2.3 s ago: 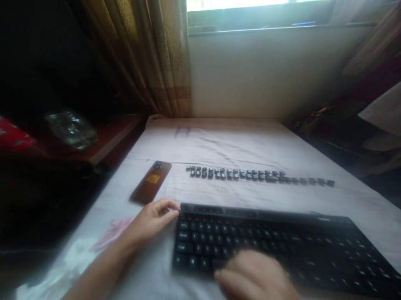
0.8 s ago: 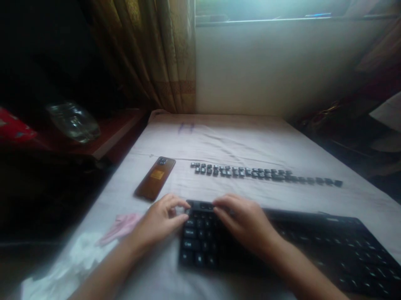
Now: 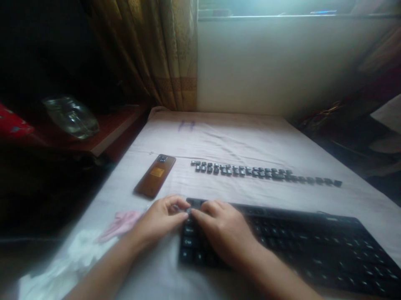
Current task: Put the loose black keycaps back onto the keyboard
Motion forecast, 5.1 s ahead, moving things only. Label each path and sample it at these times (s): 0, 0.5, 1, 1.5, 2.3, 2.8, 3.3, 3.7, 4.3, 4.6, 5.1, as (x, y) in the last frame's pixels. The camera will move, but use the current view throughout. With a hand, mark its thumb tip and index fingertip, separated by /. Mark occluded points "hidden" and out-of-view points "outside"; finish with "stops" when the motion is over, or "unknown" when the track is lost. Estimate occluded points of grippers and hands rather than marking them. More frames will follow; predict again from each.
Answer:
black keycap: (197, 168) (197, 168) (197, 168) (197, 168) (197, 168) (197, 168) (197, 168) (196, 166) (200, 187) (205, 206) (199, 211)
left hand: (187, 215)/(187, 210) (188, 216)/(188, 210) (189, 213)/(188, 210) (190, 210)/(185, 208) (189, 211)/(183, 210) (188, 209)/(183, 210) (196, 171)/(193, 166) (198, 170)/(195, 163) (200, 191)/(198, 187) (199, 212)/(200, 208) (185, 202)/(186, 200)
right hand: (200, 218)/(192, 213) (198, 219)/(192, 213) (198, 220)/(191, 213) (196, 218)/(191, 214) (198, 219)/(194, 220) (231, 193)/(220, 193) (266, 179)/(250, 180) (271, 178)/(255, 178) (236, 195)/(224, 190) (210, 211)/(203, 207) (205, 213)/(200, 210)

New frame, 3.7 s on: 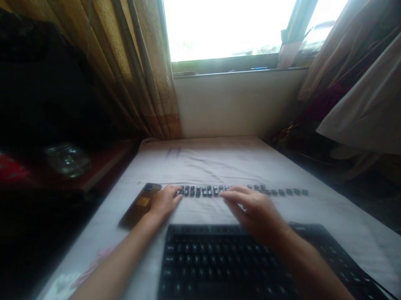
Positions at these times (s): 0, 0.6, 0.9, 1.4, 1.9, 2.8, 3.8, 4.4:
black keycap: (180, 192) (181, 213) (184, 231) (180, 237) (178, 238) (179, 239) (179, 239) hidden
left hand: (182, 195)/(180, 189) (181, 216)/(180, 213) (179, 238)/(181, 234) (166, 229)/(168, 227) (174, 238)/(177, 216) (173, 242)/(180, 219) stops
right hand: (228, 197)/(219, 198) (208, 216)/(199, 212) (188, 236)/(182, 232) (186, 239)/(181, 236) (183, 241)/(179, 240) (186, 240)/(183, 243) (184, 241)/(180, 242) (183, 237)/(180, 244)

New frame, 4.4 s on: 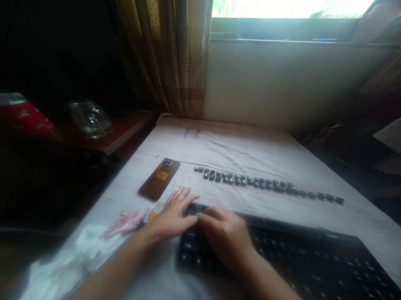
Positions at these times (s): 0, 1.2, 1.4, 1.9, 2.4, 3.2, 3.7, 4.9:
left hand: (193, 218)/(198, 197) (192, 219)/(199, 196) (191, 218)/(199, 195) (189, 216)/(196, 194) (190, 208)/(194, 192) (206, 177)/(203, 171) (203, 184)/(201, 179) (202, 218)/(204, 209)
right hand: (205, 217)/(200, 222) (203, 221)/(199, 224) (203, 222)/(200, 229) (211, 216)/(203, 217) (251, 193)/(244, 198) (266, 193)/(257, 196) (256, 198)/(249, 202) (217, 218)/(214, 220)

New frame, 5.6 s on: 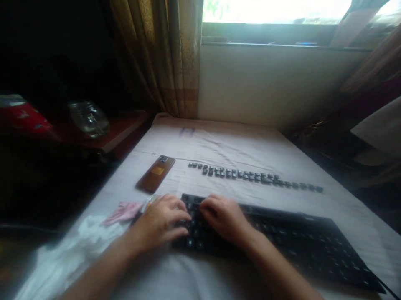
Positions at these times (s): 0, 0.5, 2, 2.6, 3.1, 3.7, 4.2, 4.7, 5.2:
black keycap: hidden (191, 214) (198, 205) (197, 207) (197, 207) (197, 208) hidden hidden hidden
left hand: (185, 229)/(191, 221) (184, 217)/(186, 214) (183, 206)/(182, 205) (187, 217)/(196, 207) (188, 217)/(197, 208) (191, 218)/(197, 210) (191, 218)/(197, 210) (181, 205)/(187, 196) (177, 201)/(182, 193)
right hand: (204, 209)/(200, 213) (198, 217)/(194, 215) (202, 209)/(198, 204) (201, 211)/(195, 206) (201, 211)/(195, 205) (201, 212)/(201, 218) (203, 210)/(197, 212) (237, 198)/(237, 207) (245, 204)/(248, 215)

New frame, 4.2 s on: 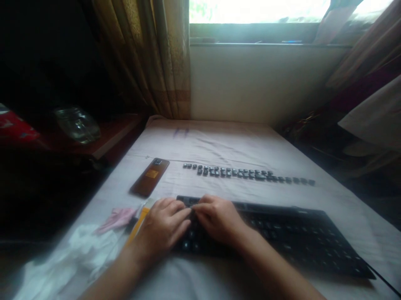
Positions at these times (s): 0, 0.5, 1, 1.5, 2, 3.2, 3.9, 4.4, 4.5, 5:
black keycap: (200, 172) (200, 172) (200, 172) (200, 172) (200, 172) (199, 171) (198, 205) (197, 208) (196, 209) (196, 213)
left hand: (186, 220)/(192, 212) (176, 208)/(182, 199) (172, 204)/(178, 195) (188, 181)/(188, 176) unknown
right hand: (198, 211)/(193, 214) (232, 196)/(233, 206) (240, 202)/(243, 213) (243, 199)/(242, 208) (244, 198)/(245, 208) (241, 197)/(240, 204) (203, 209)/(198, 206) (202, 214)/(197, 212) stops

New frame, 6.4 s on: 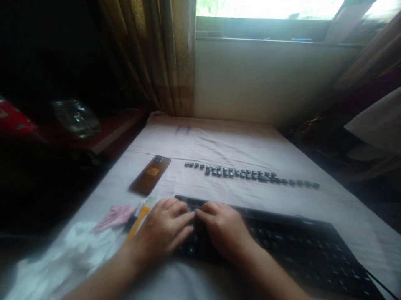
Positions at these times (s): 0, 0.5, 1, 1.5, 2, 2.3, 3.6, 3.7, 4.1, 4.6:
black keycap: (207, 172) (207, 172) (207, 172) (207, 172) (207, 172) (207, 172) (206, 211) (205, 211) (204, 214) (204, 215)
left hand: (189, 226)/(195, 217) (187, 225)/(196, 215) (181, 216)/(188, 214) (181, 215)/(188, 218) (181, 215)/(186, 220) (180, 214)/(185, 219) (187, 224)/(194, 222) (191, 229)/(198, 223) (200, 236)/(204, 217) (200, 235)/(204, 216)
right hand: (202, 216)/(197, 217) (207, 214)/(195, 213) (228, 201)/(219, 200) (224, 193)/(217, 192) (213, 174)/(210, 174) (208, 173)/(208, 173) (208, 216)/(207, 212) (208, 216)/(206, 212) (207, 215)/(205, 213) (210, 216)/(203, 211)

